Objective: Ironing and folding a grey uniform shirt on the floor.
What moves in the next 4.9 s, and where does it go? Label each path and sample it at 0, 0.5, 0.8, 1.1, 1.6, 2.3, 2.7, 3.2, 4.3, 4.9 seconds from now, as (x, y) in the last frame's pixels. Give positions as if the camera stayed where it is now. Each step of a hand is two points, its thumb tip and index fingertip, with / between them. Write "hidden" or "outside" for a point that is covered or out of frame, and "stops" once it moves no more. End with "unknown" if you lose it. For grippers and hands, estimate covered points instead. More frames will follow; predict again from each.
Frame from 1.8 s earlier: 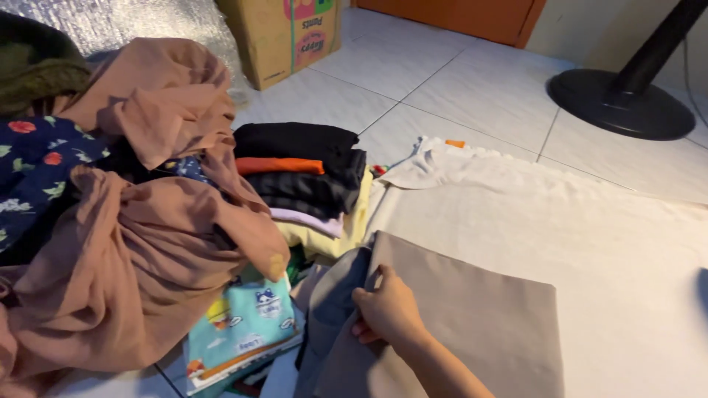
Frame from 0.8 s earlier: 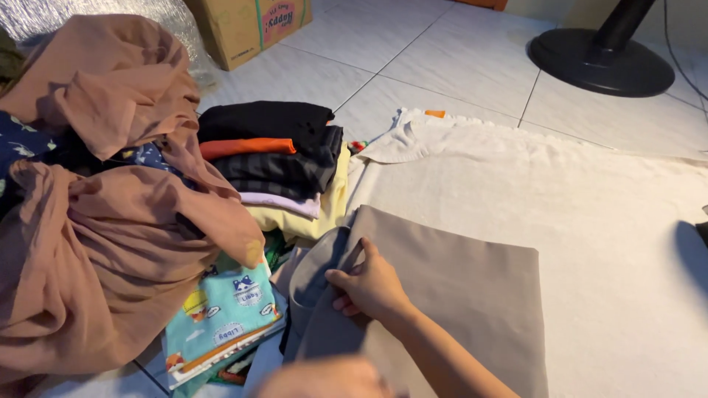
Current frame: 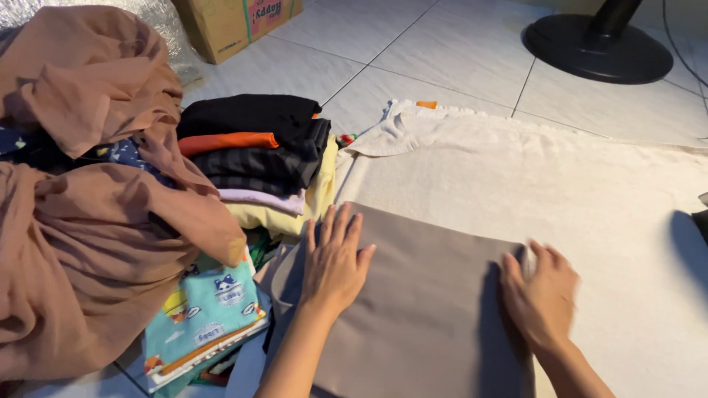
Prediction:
folded grey uniform shirt: (412, 307) (398, 313) (430, 310) (541, 301) (537, 310) (539, 301) stops
black electric clothes iron: (704, 227) (704, 227) (704, 227) (704, 227) (704, 227) outside outside (678, 282) (700, 284) outside
left hand: (372, 247)/(356, 214) (322, 266)/(286, 253) (376, 235)/(353, 207) (529, 193)/(526, 167) (529, 338)/(498, 287) (529, 328)/(496, 262) (530, 254)/(514, 209) stops
right hand: (501, 257)/(526, 243) (514, 274)/(518, 297) (543, 296)/(552, 291) (642, 374)/(656, 367) (671, 376)/(696, 364) outside outside (625, 238)/(654, 260) (649, 247)/(683, 272) (673, 275)/outside

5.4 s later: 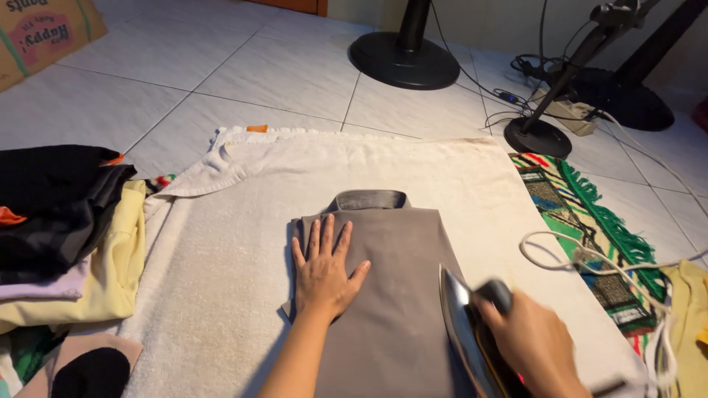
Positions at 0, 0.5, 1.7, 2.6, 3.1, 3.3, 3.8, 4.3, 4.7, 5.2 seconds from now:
black electric clothes iron: (487, 337) (455, 322) (452, 258) (469, 274) (474, 333) (470, 348) (382, 324) (354, 301) (334, 282) (321, 286)
left hand: (368, 263)/(347, 219) (367, 263)/(347, 221) (367, 264)/(347, 218) (366, 260)/(347, 217) (353, 248)/(338, 209) (314, 222)/(309, 208) (309, 220)/(305, 222) (301, 222)/(298, 223) (301, 221)/(296, 223) (288, 214)/(293, 210)
right hand: (478, 302)/(505, 315) (446, 285)/(473, 295) (445, 223)/(471, 234) (458, 236)/(486, 249) (468, 295)/(499, 309) (470, 311)/(492, 323) (388, 305)/(421, 316) (353, 263)/(381, 268) (330, 249)/(356, 253) (314, 257)/(342, 261)

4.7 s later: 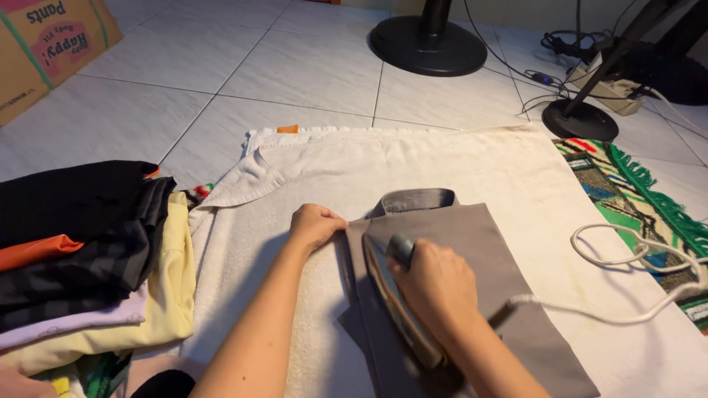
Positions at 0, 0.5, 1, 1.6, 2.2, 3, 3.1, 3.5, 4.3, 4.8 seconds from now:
black electric clothes iron: (407, 296) (394, 300) (394, 343) (393, 383) (390, 394) (453, 306) (457, 311) (456, 270) (494, 288) (511, 274)
left hand: (346, 225)/(341, 226) (330, 217)/(335, 212) (334, 207)/(337, 208) (348, 224)/(343, 223) (343, 218)/(344, 222) (367, 249)/(355, 215) (366, 249)/(354, 215) (365, 247)/(348, 213) stops
right hand: (392, 258)/(418, 261) (375, 266)/(403, 269) (376, 301)/(406, 307) (401, 391)/(427, 385) (366, 392)/(394, 380) (435, 273)/(465, 280) (439, 278)/(470, 283) (438, 232)/(464, 239) (480, 250)/(511, 257) (499, 234)/(529, 247)

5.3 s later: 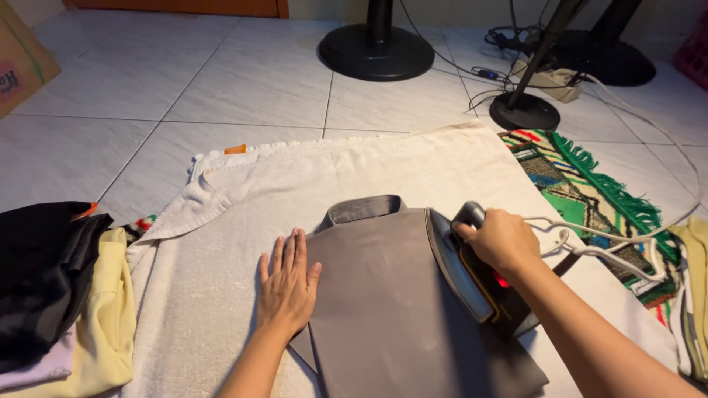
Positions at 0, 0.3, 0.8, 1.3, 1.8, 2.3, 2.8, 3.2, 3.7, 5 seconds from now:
black electric clothes iron: (476, 268) (511, 352) (508, 330) (483, 347) (482, 359) (479, 345) outside outside outside (319, 331)
left hand: (318, 263)/(298, 230) (319, 263)/(299, 229) (317, 263)/(297, 231) (318, 261)/(297, 228) (317, 262)/(296, 229) (316, 260)/(297, 227) (314, 261)/(296, 227) (305, 262)/(300, 228) (292, 258)/(298, 228) (276, 237)/(289, 231)
right hand: (457, 226)/(487, 234) (512, 338)/(537, 340) (492, 285)/(520, 297) (471, 305)/(500, 309) (474, 338)/(501, 344) (459, 303)/(486, 302) outside/(428, 384) outside/(396, 396) outside (301, 295)/(329, 299)

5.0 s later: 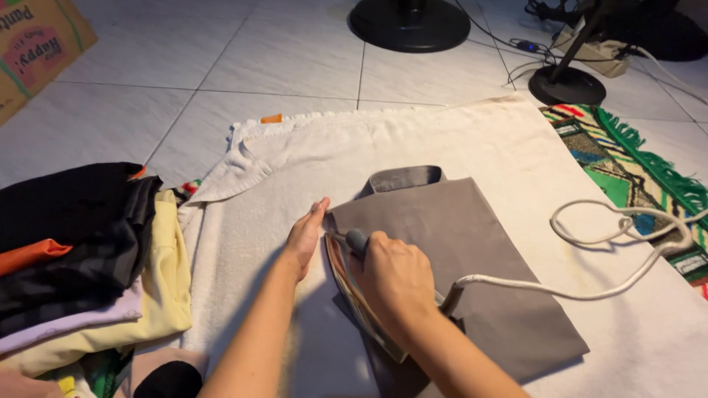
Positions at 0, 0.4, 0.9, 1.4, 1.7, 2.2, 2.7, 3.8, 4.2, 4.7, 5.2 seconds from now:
black electric clothes iron: (371, 290) (426, 277) (494, 284) (496, 256) (509, 230) (525, 230) (547, 248) (640, 143) (613, 172) (611, 181) (612, 179)
left hand: (320, 206)/(330, 202) (343, 227)/(334, 194) stops
right hand: (354, 256)/(379, 261) (412, 256)/(442, 254) (475, 260)/(501, 258) (477, 227)/(502, 232) (491, 196)/(519, 201) (502, 200)/(529, 207) (514, 221)/(542, 227) (685, 122)/(645, 143) (649, 187)/(625, 186) (611, 203)/(608, 200) (582, 199)/(612, 192)

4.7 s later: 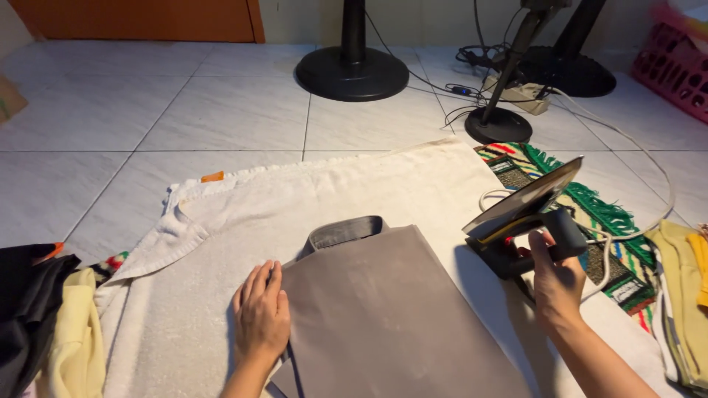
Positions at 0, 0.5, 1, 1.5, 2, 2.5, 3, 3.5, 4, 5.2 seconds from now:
folded grey uniform shirt: (387, 328) (387, 328) (387, 328) (385, 335) (395, 330) (414, 349) outside outside outside outside
left hand: (281, 291)/(273, 264) (281, 292)/(274, 266) (279, 288)/(258, 260) (301, 350)/(280, 361) (317, 347)/(296, 327) (312, 343)/(301, 314) outside/(452, 341) outside outside outside
right hand: (538, 238)/(537, 233) (513, 235)/(540, 226) (520, 266)/(546, 264) (455, 307)/(473, 310) (458, 302)/(447, 287) (482, 310)/(452, 283) (672, 369)/(640, 389) outside outside outside

